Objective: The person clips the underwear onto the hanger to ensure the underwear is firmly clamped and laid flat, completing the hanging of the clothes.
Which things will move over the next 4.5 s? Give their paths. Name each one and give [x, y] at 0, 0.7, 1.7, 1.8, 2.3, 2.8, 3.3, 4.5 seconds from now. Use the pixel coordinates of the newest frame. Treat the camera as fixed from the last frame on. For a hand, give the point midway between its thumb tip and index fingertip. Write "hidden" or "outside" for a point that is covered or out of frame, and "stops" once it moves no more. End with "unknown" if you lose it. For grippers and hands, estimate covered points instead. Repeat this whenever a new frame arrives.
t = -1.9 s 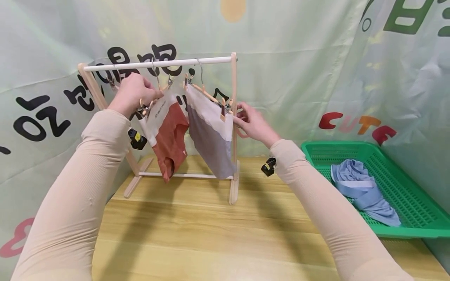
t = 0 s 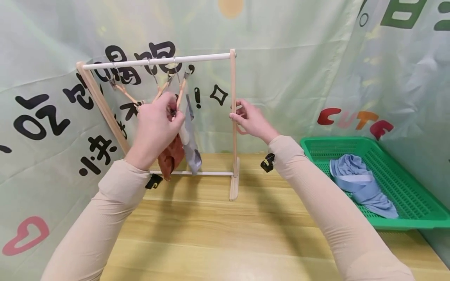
grey underwear on hanger: [188, 133] [174, 129] [179, 130] stops
left hand: [180, 111] [154, 105] [236, 164] [240, 169] [261, 191] [268, 209] [265, 214] [253, 217]
right hand: [235, 112] [244, 122] [310, 158] [320, 160] [354, 177] [361, 180] [365, 189] [370, 180]

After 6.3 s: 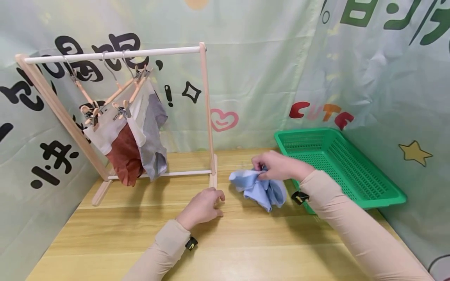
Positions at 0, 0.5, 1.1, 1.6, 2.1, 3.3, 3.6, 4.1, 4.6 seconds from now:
light blue boxer briefs: [260, 190] [250, 195] [251, 196] [255, 200] [270, 194] [260, 170] [270, 158] [254, 200] [254, 203]
left hand: [227, 210] [226, 199] [228, 195] [225, 188] [216, 168] [213, 182] [228, 198] [218, 217] [231, 226]
right hand: [265, 176] [263, 188] [280, 207] [285, 200] [300, 179] [302, 126] [294, 102] [250, 156] [259, 180]

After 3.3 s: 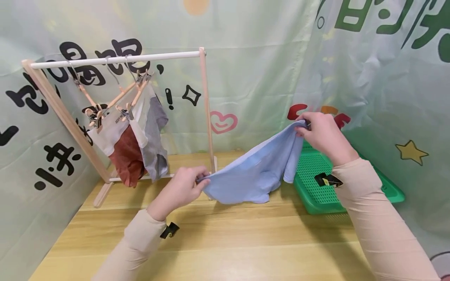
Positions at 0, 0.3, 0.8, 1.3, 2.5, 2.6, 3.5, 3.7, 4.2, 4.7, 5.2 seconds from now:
light blue boxer briefs: [259, 170] [268, 159] [253, 200] [254, 204] [254, 205] [251, 205] [258, 206] [258, 206] [257, 206] [253, 210] [253, 210]
left hand: [213, 183] [228, 197] [218, 218] [231, 226] [231, 235] [230, 232] [234, 219] [233, 213] [231, 211] [209, 183] [148, 141]
right hand: [299, 127] [291, 104] [249, 157] [258, 181] [260, 187] [266, 207] unknown

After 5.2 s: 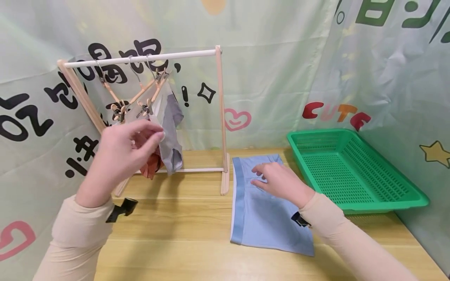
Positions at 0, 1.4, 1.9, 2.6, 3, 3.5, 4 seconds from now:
wooden clip hanger: [113, 94] [109, 93] [100, 97] [92, 97] [90, 95] stops
left hand: [165, 135] [119, 102] [104, 111] [79, 110] [73, 110] [70, 108] [66, 116]
right hand: [256, 180] [236, 164] [236, 164] [237, 162] [237, 162] [236, 159] [236, 158]

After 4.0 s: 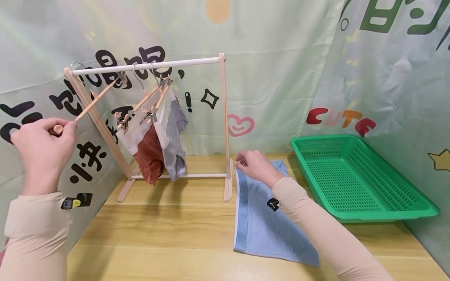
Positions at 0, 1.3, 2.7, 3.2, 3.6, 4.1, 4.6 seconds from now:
wooden clip hanger: [92, 104] [86, 112] [216, 153] [217, 170] [219, 183] [223, 191] [229, 195]
left hand: [71, 124] [41, 147] [188, 174] [199, 187] [205, 199] [214, 210] [224, 219]
right hand: [239, 165] [241, 168] [258, 177] [260, 182] [262, 188] [263, 194] [259, 203]

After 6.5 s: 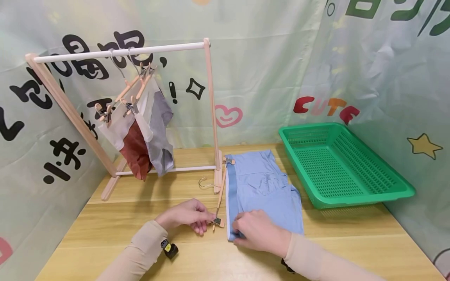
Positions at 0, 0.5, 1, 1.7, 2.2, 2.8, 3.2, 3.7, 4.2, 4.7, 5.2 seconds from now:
left hand: [216, 224] [216, 225] [217, 224] [220, 223] [219, 222] [219, 222] [218, 222] [217, 222] [218, 222] [223, 224] [226, 226]

